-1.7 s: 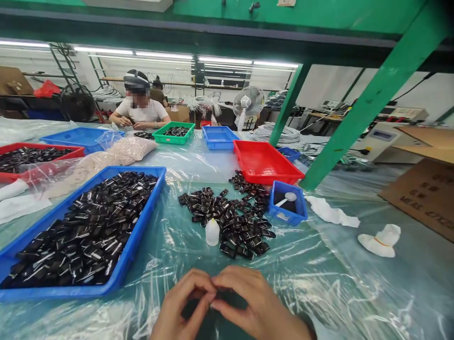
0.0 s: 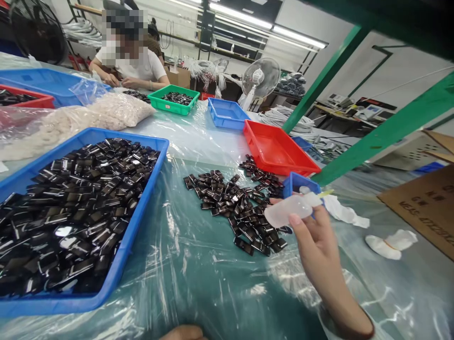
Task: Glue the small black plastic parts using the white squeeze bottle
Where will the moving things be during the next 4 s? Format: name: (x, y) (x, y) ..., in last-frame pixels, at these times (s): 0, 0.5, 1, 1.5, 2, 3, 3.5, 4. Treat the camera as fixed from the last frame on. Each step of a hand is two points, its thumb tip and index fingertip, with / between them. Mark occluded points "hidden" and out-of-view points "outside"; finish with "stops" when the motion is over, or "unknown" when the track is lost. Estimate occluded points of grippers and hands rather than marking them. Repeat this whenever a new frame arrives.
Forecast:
white squeeze bottle with yellow nozzle: (291, 210) (228, 244) (230, 245) (231, 243) (260, 235) (216, 230) (212, 224) (212, 224)
small black plastic part: hidden (204, 273) (203, 277) (184, 239) (221, 304) (205, 319) (202, 311) (199, 302)
right hand: (288, 211)/(289, 196) (227, 251)/(227, 230) (231, 254)/(228, 229) (231, 253)/(227, 228) (259, 242)/(255, 220) (211, 242)/(215, 222) (190, 249)/(191, 242) (297, 244)/(287, 245)

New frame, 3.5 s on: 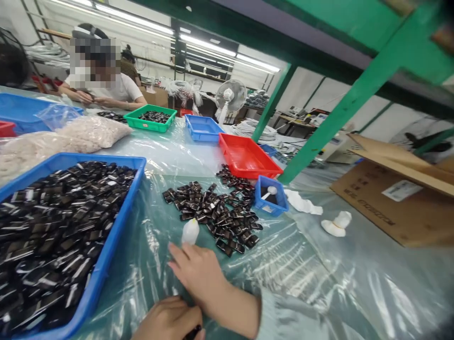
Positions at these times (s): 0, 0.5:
small black plastic part: (182, 316) (178, 308)
right hand: (171, 261)/(172, 254) (261, 236)/(255, 240)

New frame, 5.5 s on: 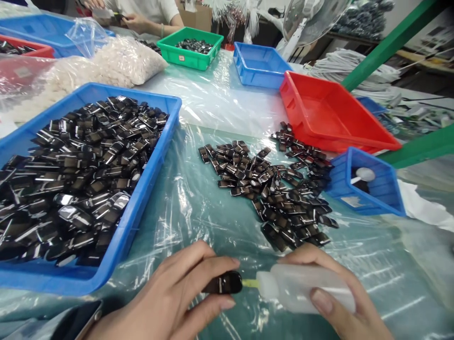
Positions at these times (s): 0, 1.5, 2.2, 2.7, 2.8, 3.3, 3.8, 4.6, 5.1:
white squeeze bottle with yellow nozzle: (305, 288) (247, 222) (247, 222) (247, 222) (247, 222) (247, 222) (247, 222) (295, 227) (342, 238)
small black plastic part: (224, 282) (210, 249) (223, 289) (226, 295) (227, 297) (229, 311) hidden hidden hidden
small black plastic part: hidden (240, 190) (240, 190) (240, 190) (240, 190) (240, 190) (240, 190) (224, 221) (215, 248)
left hand: (224, 293)/(236, 264) (207, 249)/(213, 273) (229, 299)/(238, 285) (233, 311)/(239, 287) (233, 313)/(240, 287) (238, 334)/(247, 297) (118, 197)/(92, 140) (233, 220)/(240, 210) (228, 228)/(232, 230)
right hand: (305, 281)/(285, 272) (210, 308)/(199, 306) (264, 287)/(255, 291) (258, 305)/(255, 303) (258, 307)/(258, 309) (249, 318)/(247, 301) (250, 250)/(283, 203) (293, 233)/(297, 211) (345, 245)/(325, 209)

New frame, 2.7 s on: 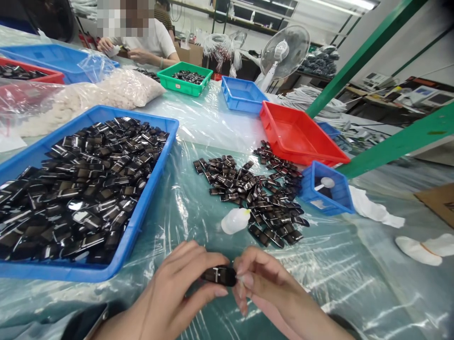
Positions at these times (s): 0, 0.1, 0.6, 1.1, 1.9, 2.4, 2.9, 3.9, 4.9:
white squeeze bottle with yellow nozzle: (236, 221) (236, 221) (236, 221) (236, 221) (272, 222) (302, 225) (293, 239) hidden hidden
small black plastic part: (230, 196) (230, 196) (230, 196) (230, 196) (217, 222) (210, 241) (199, 253) (213, 256) (219, 272)
left hand: (225, 286)/(230, 269) (225, 287)/(230, 269) (229, 297)/(236, 275) (141, 195)/(123, 154) (224, 220)/(230, 212) (220, 221)/(223, 227) (218, 243)/(197, 268) (215, 264)/(229, 248) (225, 280)/(233, 262)
right hand: (243, 275)/(241, 275) (243, 276)/(243, 279) (237, 285)/(236, 276) (238, 241)/(261, 202) (269, 226)/(273, 209) (302, 228)/(290, 205) (291, 241)/(275, 218) unknown

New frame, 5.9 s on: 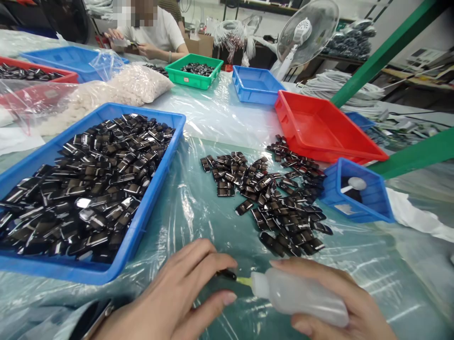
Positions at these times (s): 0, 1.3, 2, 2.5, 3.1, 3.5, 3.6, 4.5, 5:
white squeeze bottle with yellow nozzle: (298, 296) (302, 283) (244, 231) (244, 231) (244, 231) (244, 231) (244, 231) (292, 242) (297, 267)
small black plastic part: (226, 275) (222, 261) (208, 245) (220, 266) (233, 287) (146, 184) hidden hidden hidden
small black plastic part: (226, 191) (226, 191) (226, 191) (226, 191) (226, 191) (226, 191) (226, 191) (209, 246) (212, 237)
left hand: (227, 290)/(238, 270) (213, 264)/(230, 245) (204, 250)/(217, 233) (213, 271)/(229, 253) (223, 289)/(242, 271) (155, 218)/(148, 165) (154, 209)/(140, 155) (224, 238)/(217, 252) (216, 241)/(226, 233)
right hand: (283, 311)/(278, 267) (296, 289)/(283, 258) (243, 256)/(247, 252) (250, 267)/(246, 269) (247, 285)/(247, 274) (248, 262)/(271, 218) (240, 252)/(259, 210) (280, 251)/(278, 223) (285, 272)/(280, 242)

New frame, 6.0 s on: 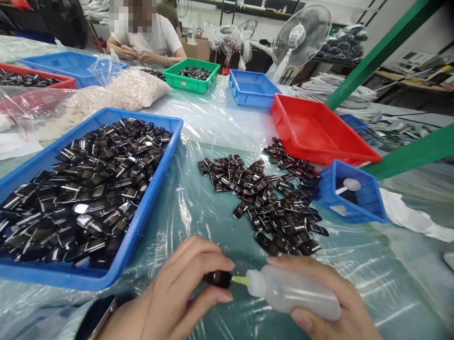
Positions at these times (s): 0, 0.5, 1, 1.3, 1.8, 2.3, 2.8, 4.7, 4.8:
white squeeze bottle with yellow nozzle: (292, 293) (293, 292) (292, 288) (293, 282) (294, 284) (297, 274) (240, 223) (236, 220) (236, 220)
small black plastic part: (219, 278) (218, 280) (220, 271) (222, 261) (224, 268) (216, 254) (192, 229) hidden hidden
left hand: (225, 288)/(235, 269) (228, 295)/(233, 272) (224, 276)/(232, 264) (217, 268)/(232, 245) (218, 274)/(233, 252) (211, 258)/(225, 237) (190, 231)/(198, 222) (120, 183)/(101, 143) (144, 197)/(127, 160)
right hand: (292, 308)/(274, 263) (291, 306)/(273, 265) (283, 300)/(271, 258) (290, 293)/(272, 255) (291, 291)/(275, 258) (293, 275)/(275, 250) (236, 234)/(242, 216) (230, 195)/(229, 192) (226, 193)/(225, 189)

